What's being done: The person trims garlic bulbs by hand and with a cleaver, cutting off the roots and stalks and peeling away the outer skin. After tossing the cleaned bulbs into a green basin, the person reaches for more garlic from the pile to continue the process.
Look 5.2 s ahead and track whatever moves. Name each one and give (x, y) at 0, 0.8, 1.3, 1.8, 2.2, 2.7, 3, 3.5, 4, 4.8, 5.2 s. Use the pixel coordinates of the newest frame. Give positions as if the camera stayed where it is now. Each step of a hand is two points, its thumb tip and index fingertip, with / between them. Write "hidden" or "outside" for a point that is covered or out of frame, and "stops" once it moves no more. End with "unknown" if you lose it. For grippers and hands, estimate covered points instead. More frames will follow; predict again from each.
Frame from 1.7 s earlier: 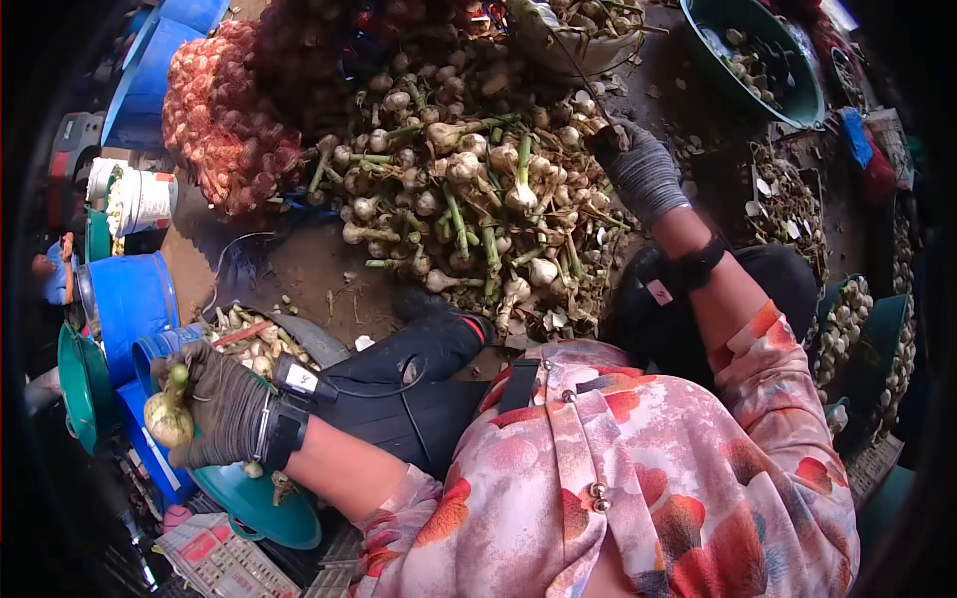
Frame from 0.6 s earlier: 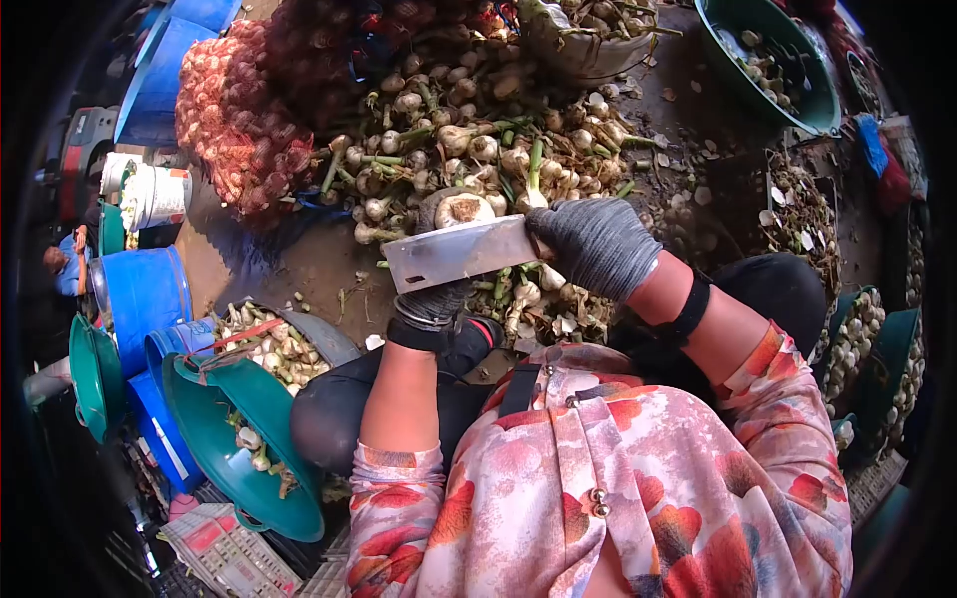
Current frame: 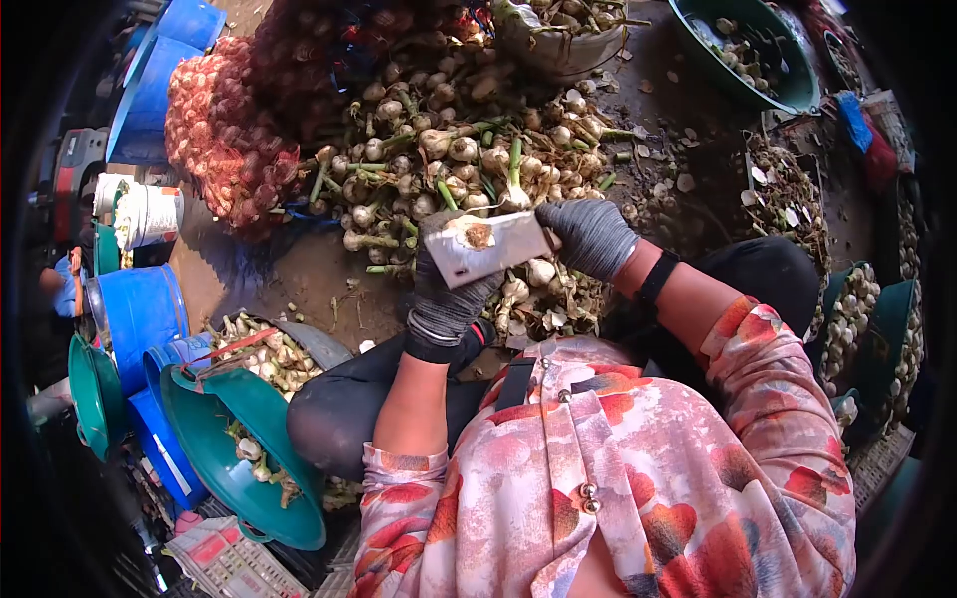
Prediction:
metal cleaver: (486, 247) (503, 190) (521, 143) (527, 122) (492, 117) (457, 247) (530, 129) (481, 191) (460, 119) (461, 167) (446, 192)
garlic bulb with brownish stalk: (467, 226) (421, 225) hidden hidden hidden hidden hidden hidden hidden hidden hidden
garlic bulb with green stalk: hidden hidden hidden (471, 152) (426, 170) (458, 212) (450, 220) (418, 212) (181, 381) hidden hidden
left hand: (508, 266)/(475, 220) (410, 218)/(446, 194) (250, 179)/(261, 163) (475, 168)/(460, 140) (442, 165)/(426, 151) (483, 234)/(475, 208) (496, 240)/(452, 199) (423, 202)/(442, 189) (194, 393)/(171, 354) (190, 439)/(193, 407) (245, 243)/(264, 218)
right hand: (554, 234)/(547, 222) (522, 250)/(523, 221) (521, 206)/(539, 197) (527, 180)/(549, 170) (522, 184)/(529, 165) (533, 242)/(527, 225) (570, 172)/(578, 160) (510, 247)/(511, 228) (495, 172)/(499, 159) (479, 196)/(493, 160) (419, 180)/(419, 160)

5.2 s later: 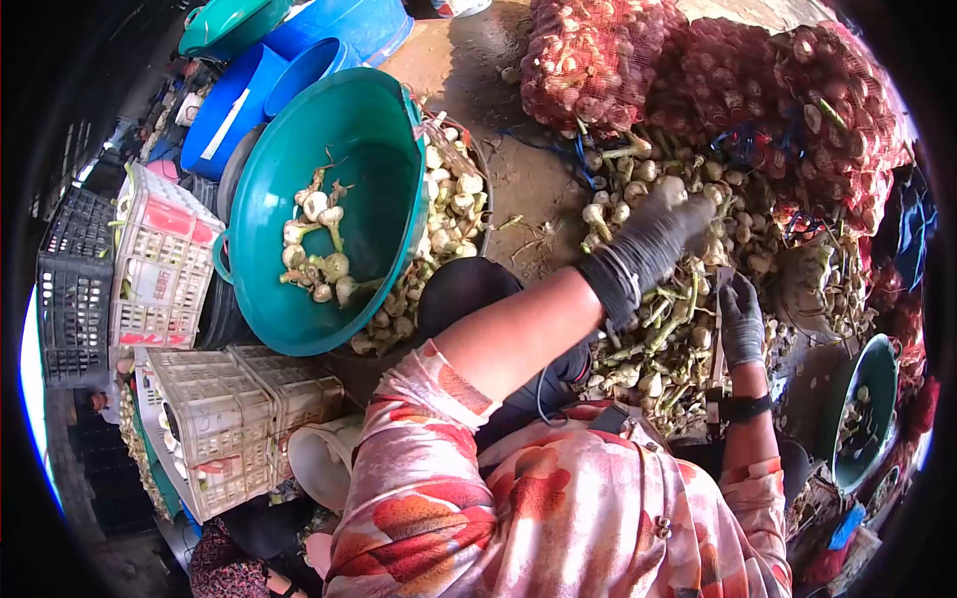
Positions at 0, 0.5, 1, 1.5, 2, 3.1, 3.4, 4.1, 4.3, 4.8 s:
metal cleaver: (722, 306) (728, 283) (732, 285) (733, 292) (733, 299) (755, 324) (751, 342) (741, 310) (733, 325) (711, 339)
garlic bulb with long leaves: hidden hidden hidden hidden hidden (706, 275) (731, 313) (710, 319) (720, 298) (712, 318)
left hand: (711, 198)/(693, 183) (459, 147)/(444, 129) (459, 158)/(431, 146) (706, 204)/(733, 236) (649, 205)/(641, 209) (712, 281)/(709, 270) (735, 325)/(736, 317) (714, 342)/(717, 327) (701, 331)/(720, 315) (691, 341)/(714, 327)
right hand: (727, 285)/(731, 271) (707, 320)/(711, 308) (684, 324)/(688, 316) (715, 254)/(728, 227) (725, 340)/(739, 340) (744, 384)/(752, 378) (740, 369)/(746, 365) (730, 366)/(743, 349) (735, 381)/(749, 365) (731, 390)/(736, 382)

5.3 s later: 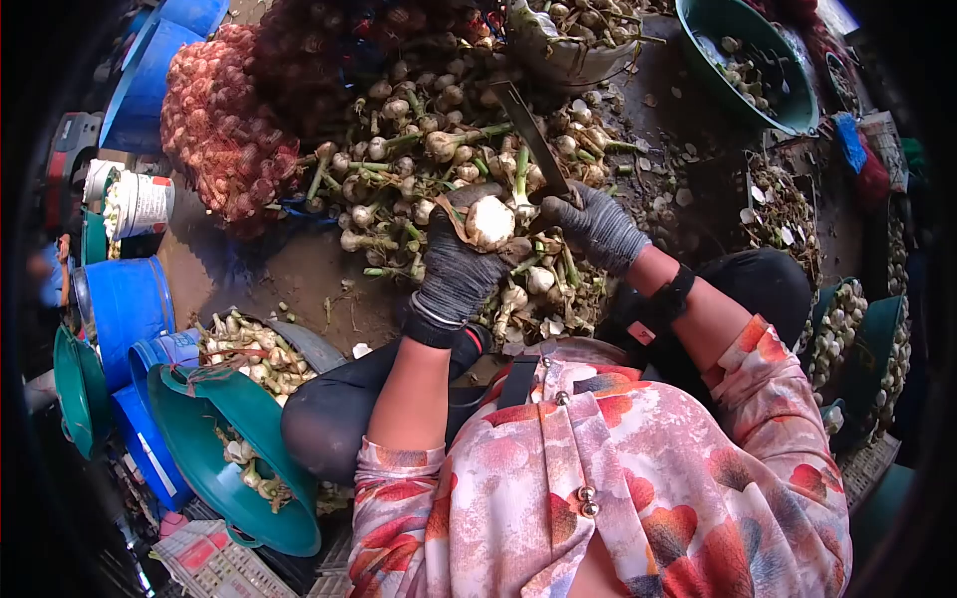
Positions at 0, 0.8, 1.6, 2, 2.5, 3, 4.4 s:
metal cleaver: (531, 138) (537, 165) (510, 158) (465, 242) (528, 156) (527, 226) (547, 136)
garlic bulb with long leaves: (487, 223) (319, 291) hidden hidden hidden hidden hidden
small white garlic bulb: hidden hidden (460, 183) (454, 210) (460, 224) (406, 238) hidden
left hand: (527, 243)/(489, 193) (269, 289)/(275, 265) (481, 189)/(452, 168) (480, 218)/(464, 195) (476, 229)/(448, 192) (397, 218)/(414, 219) (460, 151)/(451, 146)
right hand: (539, 203)/(543, 211) (552, 222)/(562, 211) (551, 211)/(559, 193) (542, 252)/(540, 236) (566, 206)/(575, 189) (542, 250)/(556, 235) (547, 197)/(555, 201)

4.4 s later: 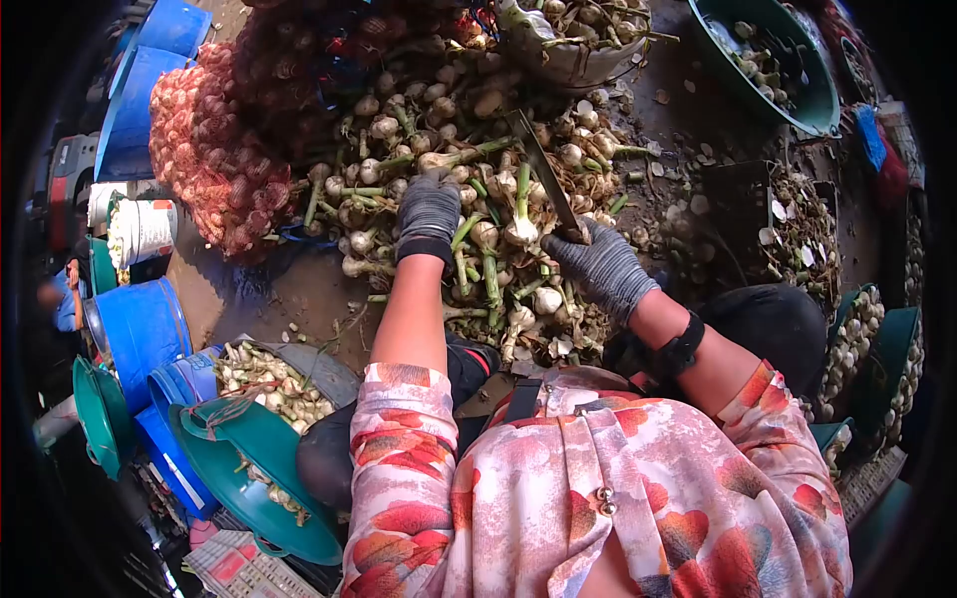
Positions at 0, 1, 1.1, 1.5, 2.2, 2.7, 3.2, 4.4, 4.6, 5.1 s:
metal cleaver: (544, 169) (661, 105) (666, 103) (606, 133) (535, 147) (522, 177) (478, 312) (539, 140) (533, 146) (477, 243)
large tan garlic bulb: (431, 163) hidden hidden hidden (487, 255) (470, 250) (496, 256) hidden hidden hidden
white garlic bulb: hidden hidden hidden hidden hidden hidden hidden hidden (462, 176) (473, 207)
left hand: (452, 180)/(443, 173) outside outside (461, 169)/(442, 152) (505, 267)/(489, 234) (511, 287)/(485, 232) (499, 289)/(495, 247) (467, 184)/(443, 169) (479, 189)/(447, 171) (484, 223)/(475, 196)
right hand: (545, 244)/(556, 240) (626, 178)/(624, 187) (631, 176)/(628, 185) (594, 205)/(601, 202) (536, 232)/(551, 214) (522, 243)/(520, 249) (572, 319)/(568, 301) (554, 211)/(569, 199) (554, 214)/(567, 205) (552, 270)/(548, 249)

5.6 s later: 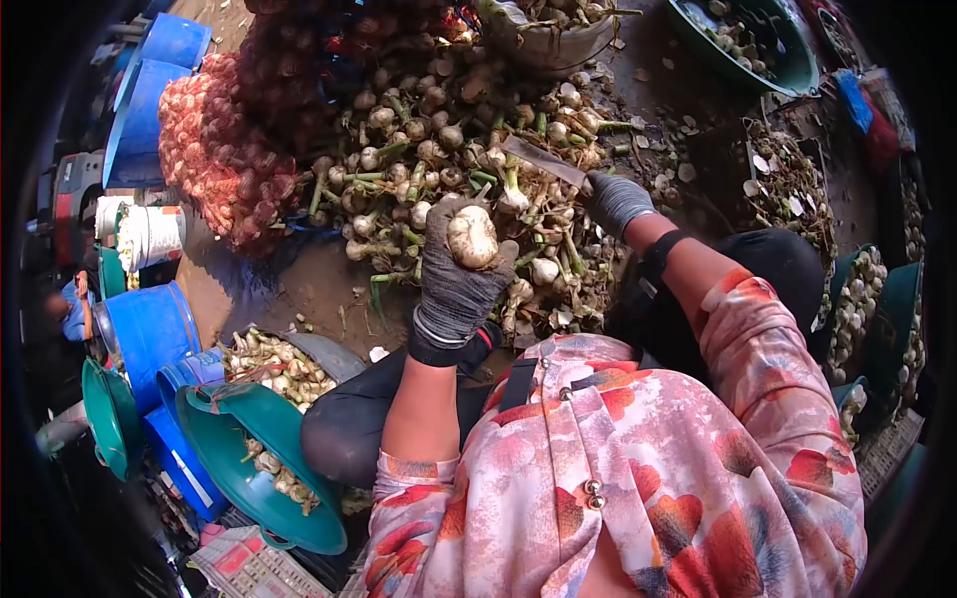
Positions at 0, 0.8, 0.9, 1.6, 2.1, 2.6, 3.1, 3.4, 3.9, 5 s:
metal cleaver: (544, 160) (511, 175) (532, 164) (486, 166) (496, 193) (514, 136) (450, 185) (432, 257) (457, 271) (471, 180)
white garlic bulb: (473, 236) (470, 237) (464, 237) (411, 227) (183, 410) hidden hidden hidden hidden hidden
large garlic bulb: hidden hidden hidden hidden hidden hidden (455, 164) (450, 211) (468, 232) (495, 242)
left hand: (507, 243)/(468, 202) (508, 246)/(469, 206) (508, 249)/(462, 207) (451, 235)/(413, 208) (178, 434)/(167, 379) (429, 166)/(411, 152) (456, 203)/(450, 177) (447, 234)/(426, 205) (479, 261)/(459, 229) (443, 218)/(483, 203)
right hand: (573, 195)/(573, 183) (571, 221)/(563, 202) (579, 208)/(576, 190) (531, 224)/(533, 201) (507, 259)/(520, 245) (522, 204)/(531, 199) (522, 209)/(516, 187) (514, 251)/(511, 236) (535, 271)/(523, 252) (507, 268)/(497, 209)

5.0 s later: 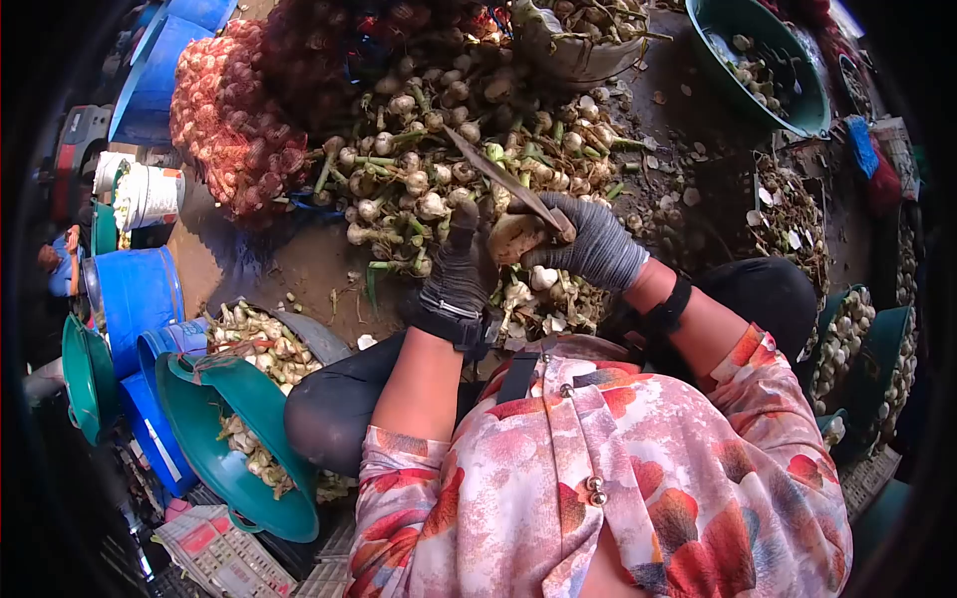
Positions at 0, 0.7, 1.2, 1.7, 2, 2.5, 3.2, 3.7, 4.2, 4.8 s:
metal cleaver: (498, 173) (514, 191) (490, 164) (475, 195) (470, 208) (552, 126) (481, 261) (535, 121) (520, 129) (458, 206)
large garlic bulb: (511, 238) (352, 298) hidden hidden hidden hidden hidden hidden hidden hidden
garlic bulb with green stalk: hidden hidden hidden (410, 223) (459, 232) (490, 211) (490, 221) (176, 429) hidden hidden
left hand: (465, 207)/(501, 200) (321, 295)/(327, 278) (430, 207)/(437, 179) (425, 230)/(414, 211) (471, 244)/(468, 227) (500, 268)/(474, 185) (507, 255)/(503, 225) (181, 447)/(169, 376) (417, 197)/(409, 165) (414, 187)/(414, 183)
right hand: (523, 264)/(518, 206) (536, 232)/(545, 216) (526, 212)/(537, 201) (516, 231)/(523, 209) (511, 246)/(515, 228) (543, 193)/(542, 217) (562, 271)/(555, 252) (554, 186)/(568, 174) (538, 184)/(551, 177) (522, 236)/(520, 215)

